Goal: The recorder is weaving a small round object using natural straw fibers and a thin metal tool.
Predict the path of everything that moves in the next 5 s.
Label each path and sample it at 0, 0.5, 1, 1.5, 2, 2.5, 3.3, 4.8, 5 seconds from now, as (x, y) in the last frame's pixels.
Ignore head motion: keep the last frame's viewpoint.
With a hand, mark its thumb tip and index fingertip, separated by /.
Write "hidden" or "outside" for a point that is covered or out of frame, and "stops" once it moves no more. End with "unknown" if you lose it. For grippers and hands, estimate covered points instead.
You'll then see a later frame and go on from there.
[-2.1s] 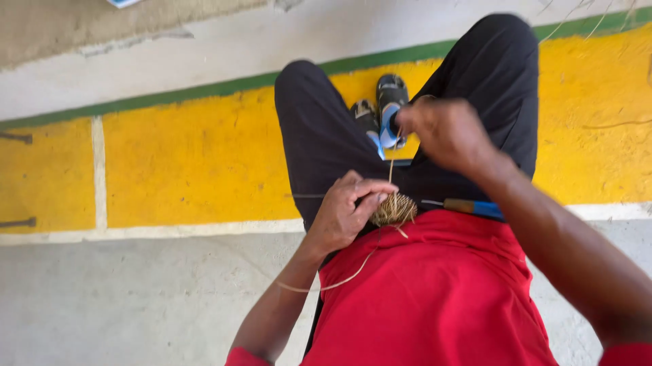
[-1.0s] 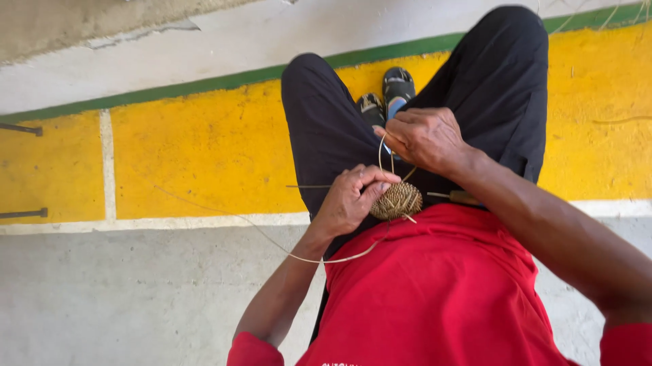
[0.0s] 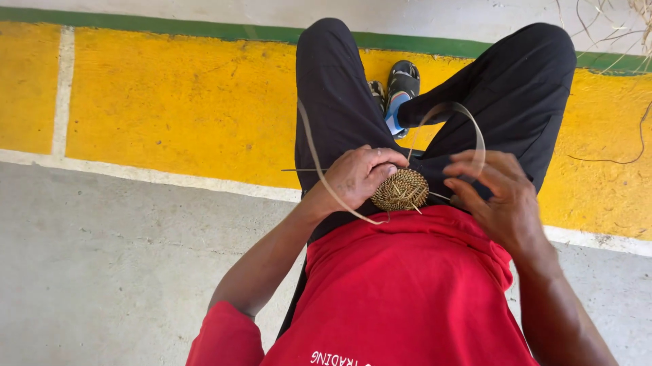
small round woven straw disc: (400, 189) (411, 168) (414, 168) (418, 171) (423, 170) (417, 169) (416, 172) (409, 164) (415, 166)
awl with blue and brown handle: (455, 201) (461, 206) (444, 199) (442, 203) (441, 190) (439, 191) (438, 199) (438, 189) (436, 185)
left hand: (395, 169)/(405, 163) (402, 167)/(395, 155) (411, 173)/(403, 159) (412, 176)/(408, 165) (418, 173)/(414, 151) (417, 181)/(416, 164) (413, 180)/(413, 166) (412, 165)/(411, 157) (415, 172)/(415, 161)
right hand: (448, 189)/(454, 172) (451, 210)/(448, 179) (430, 202)/(428, 179) (429, 207)/(428, 182) (435, 194)/(429, 168) (435, 200)/(431, 172) (427, 203)/(424, 176) (434, 191)/(426, 162) (430, 191)/(425, 166)

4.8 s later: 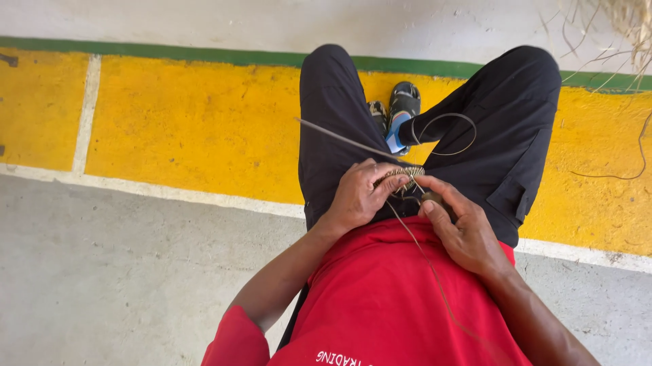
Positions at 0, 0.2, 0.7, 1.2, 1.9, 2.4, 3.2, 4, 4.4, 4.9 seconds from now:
small round woven straw disc: (403, 176) (409, 178) (412, 176) (412, 181) (415, 184) (419, 185) (423, 193) (429, 185) (430, 190) (429, 180)
awl with blue and brown handle: (431, 199) (430, 196) (429, 198) (429, 197) (431, 201) (436, 207) (442, 214) (446, 208) (449, 216) (446, 199)
left hand: (407, 177)/(405, 170) (409, 183)/(409, 173) (408, 184)/(409, 172) (413, 194)/(417, 179) (417, 197)/(420, 179) (416, 199)/(422, 181) (414, 201)/(425, 188) (424, 201)/(430, 187) (422, 201)/(427, 186) (427, 195)/(430, 178)
right hand: (427, 201)/(420, 174) (424, 201)/(419, 178) (424, 205)/(419, 178) (427, 206)/(420, 184) (433, 207)/(423, 187) (431, 213)/(424, 192) (432, 219)/(427, 198) (440, 217)/(433, 192) (435, 223)/(433, 198) (445, 210)/(438, 187)

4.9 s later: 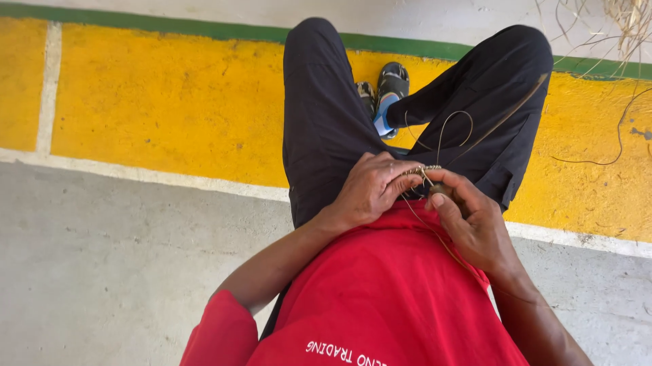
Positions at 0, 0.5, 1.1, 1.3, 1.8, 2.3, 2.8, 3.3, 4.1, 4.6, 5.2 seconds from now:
small round woven straw disc: (422, 171) (425, 180) (427, 178) (427, 177) (429, 181) (428, 176) (429, 181) (428, 175) (388, 129) (391, 141) (399, 140)
awl with blue and brown handle: (438, 190) (443, 206) (445, 204) (440, 199) (447, 209) (445, 199) (444, 203) (440, 201) (427, 207) (423, 194) (468, 208)
left hand: (420, 187)/(423, 169) (417, 193)/(420, 174) (421, 192)/(423, 176) (420, 194)/(425, 175) (417, 193)/(423, 174) (424, 190)/(427, 173) (423, 193)/(428, 176) (422, 192)/(428, 175) (366, 127)/(374, 115) (370, 132)/(378, 133) (373, 130)/(381, 126)
right hand: (437, 202)/(430, 178) (431, 208)/(430, 184) (432, 212)/(431, 185) (435, 208)/(431, 184) (434, 214)/(433, 188) (438, 206)/(432, 181) (436, 207)/(432, 183) (431, 206)/(428, 182) (428, 217)/(431, 202) (425, 201)/(443, 199) (428, 173)/(440, 151)

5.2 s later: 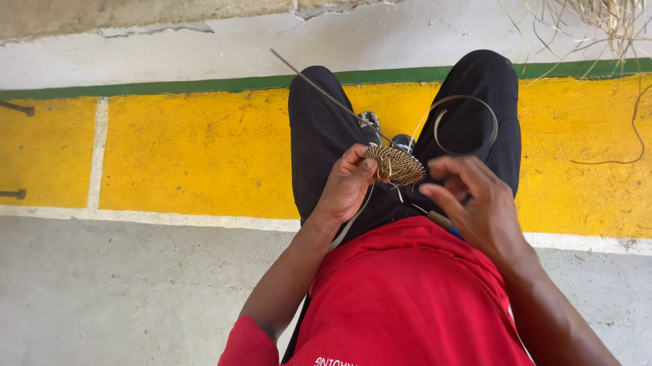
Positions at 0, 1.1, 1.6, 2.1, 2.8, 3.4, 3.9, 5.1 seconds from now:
small round woven straw disc: (395, 166) (398, 175) (400, 167) (389, 176) (380, 206) (387, 214) stops
left hand: (371, 160)/(378, 155) (380, 177)/(385, 167) (366, 194)/(359, 182) (396, 189)/(372, 178) (375, 192)/(379, 189) (385, 203)/(387, 199) (383, 195)/(391, 193) (384, 203)/(394, 195)
right hand: (423, 192)/(433, 171) (412, 178)/(410, 164) (419, 183)/(416, 170) (407, 194)/(408, 178) (396, 211)/(395, 201) (403, 184)/(401, 199) (476, 188)/(481, 187) (400, 216)/(399, 205)

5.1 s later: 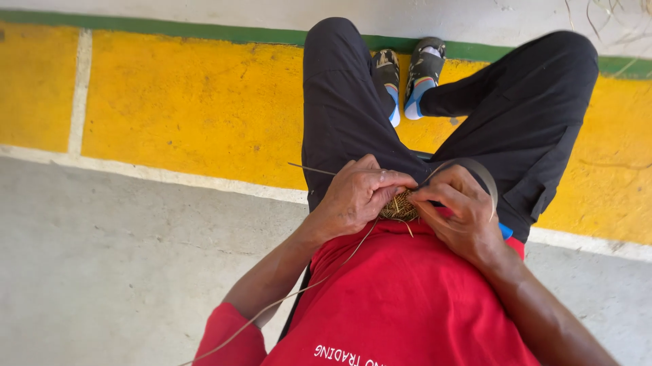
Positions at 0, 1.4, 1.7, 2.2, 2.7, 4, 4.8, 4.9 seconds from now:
right hand: (415, 206)/(416, 195) (522, 10)/(500, 47) (551, 95)/(536, 99) (427, 208)/(428, 198) (422, 202)/(422, 195) (410, 172)/(412, 186) (505, 168)/(504, 146) (438, 193)/(442, 171)

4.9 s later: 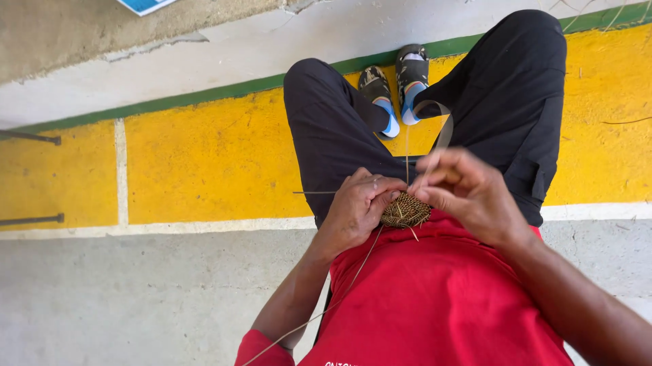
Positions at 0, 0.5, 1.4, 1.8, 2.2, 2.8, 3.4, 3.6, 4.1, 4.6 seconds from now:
left hand: (398, 194)/(404, 186) (400, 195)/(406, 186) (405, 198)/(411, 189) (409, 199)/(407, 195) (407, 194)/(413, 188) (412, 200)/(418, 193) (409, 195)/(416, 191) stops
right hand: (426, 191)/(424, 170) (418, 204)/(415, 196) (452, 111)/(454, 111) (417, 179)/(438, 186) (424, 188)/(426, 189) (413, 175)/(414, 189) (552, 74)/(526, 87) (474, 173)/(475, 156) (428, 207)/(426, 196) (425, 205)/(425, 195)

